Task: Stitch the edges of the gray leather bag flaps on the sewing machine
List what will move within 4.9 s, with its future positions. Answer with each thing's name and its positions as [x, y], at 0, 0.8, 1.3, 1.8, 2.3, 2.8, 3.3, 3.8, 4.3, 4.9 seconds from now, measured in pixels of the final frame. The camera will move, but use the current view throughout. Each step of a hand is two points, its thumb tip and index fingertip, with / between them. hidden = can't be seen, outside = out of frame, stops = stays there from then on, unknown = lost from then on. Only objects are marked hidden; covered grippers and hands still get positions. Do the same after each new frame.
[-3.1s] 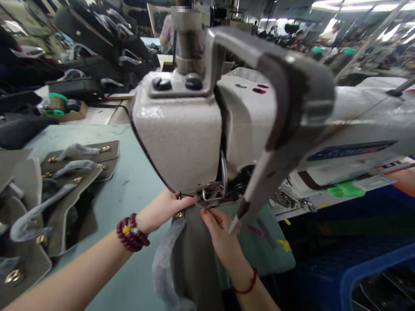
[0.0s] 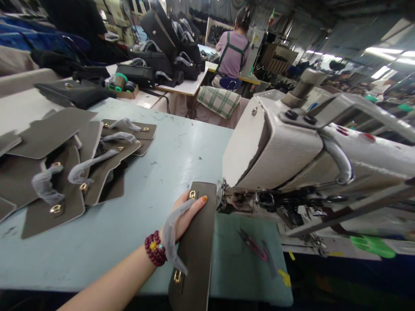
gray leather bag flap with wrapped handle: [195, 246] [178, 259] [192, 176] stops
gray leather bag flap with wrapped handle: [104, 170] [104, 170] [104, 170] [144, 205] [189, 265] [174, 220] [201, 193] [203, 202] [206, 202] [205, 199]
left hand: [206, 196]/[208, 194] [188, 224]/[175, 197] [76, 180]/[66, 173] [101, 200]/[112, 198] [133, 279]/[142, 247] [181, 239]/[185, 220] [210, 205]/[212, 206] [219, 194]/[218, 188] [224, 193]/[221, 187] [218, 198]/[216, 193]

